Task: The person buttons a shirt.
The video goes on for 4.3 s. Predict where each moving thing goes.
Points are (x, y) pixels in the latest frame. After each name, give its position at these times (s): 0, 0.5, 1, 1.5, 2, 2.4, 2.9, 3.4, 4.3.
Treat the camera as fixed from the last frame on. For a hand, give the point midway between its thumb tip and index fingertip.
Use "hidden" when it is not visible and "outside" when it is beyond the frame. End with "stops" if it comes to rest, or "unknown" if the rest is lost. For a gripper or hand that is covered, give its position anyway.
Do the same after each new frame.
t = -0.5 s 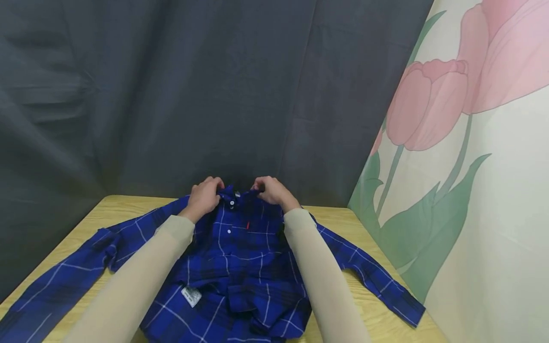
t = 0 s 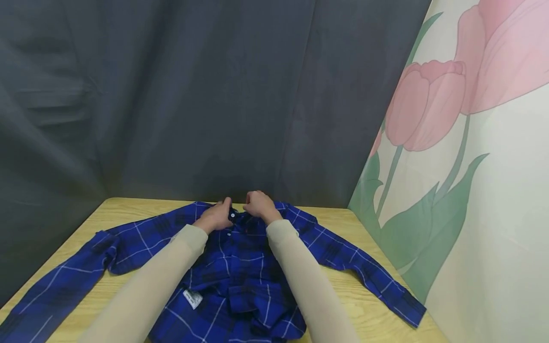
left hand: (239, 215) (236, 221) (231, 216) (216, 204) (218, 208) (230, 215) (226, 213) (235, 216) (235, 219)
right hand: (251, 210) (249, 224) (251, 221) (259, 208) (247, 209) (250, 216) (253, 208) (251, 217) (249, 218)

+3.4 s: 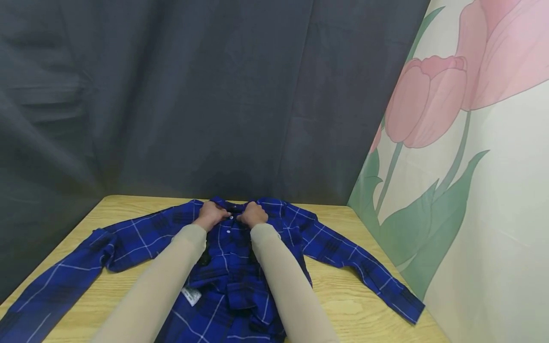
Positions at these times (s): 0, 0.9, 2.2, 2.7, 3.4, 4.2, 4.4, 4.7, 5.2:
left hand: (233, 214) (234, 216) (242, 203) (242, 202) (243, 200) (240, 201) stops
right hand: (250, 215) (248, 215) (254, 209) (252, 202) (246, 204) (245, 203) stops

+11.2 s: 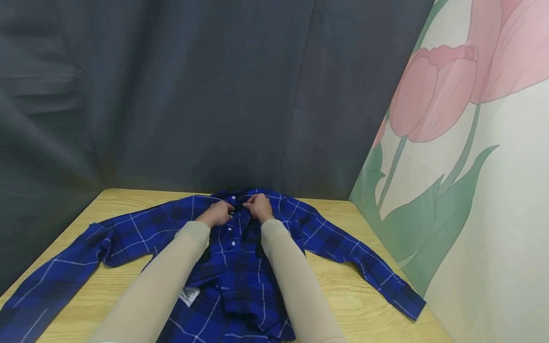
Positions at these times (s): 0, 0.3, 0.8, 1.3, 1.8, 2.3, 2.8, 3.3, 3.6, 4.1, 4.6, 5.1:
left hand: (239, 214) (237, 215) (234, 215) (236, 208) (238, 203) (238, 205) (237, 203) stops
right hand: (251, 206) (243, 209) (241, 212) (241, 206) (243, 207) (241, 207) (240, 207) (239, 204) stops

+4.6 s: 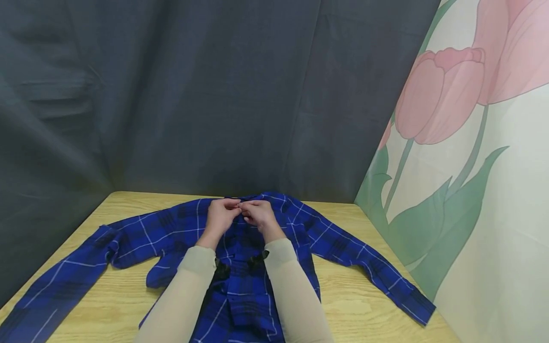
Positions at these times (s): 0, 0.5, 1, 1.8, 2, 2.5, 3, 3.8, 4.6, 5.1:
left hand: (247, 204) (245, 203) (245, 202) (242, 201) (241, 201) (236, 202) (241, 230) (240, 232) (241, 235) (235, 236)
right hand: (246, 205) (245, 205) (245, 203) (246, 203) (245, 203) (248, 203) (244, 223) (252, 222) (250, 229) (248, 231)

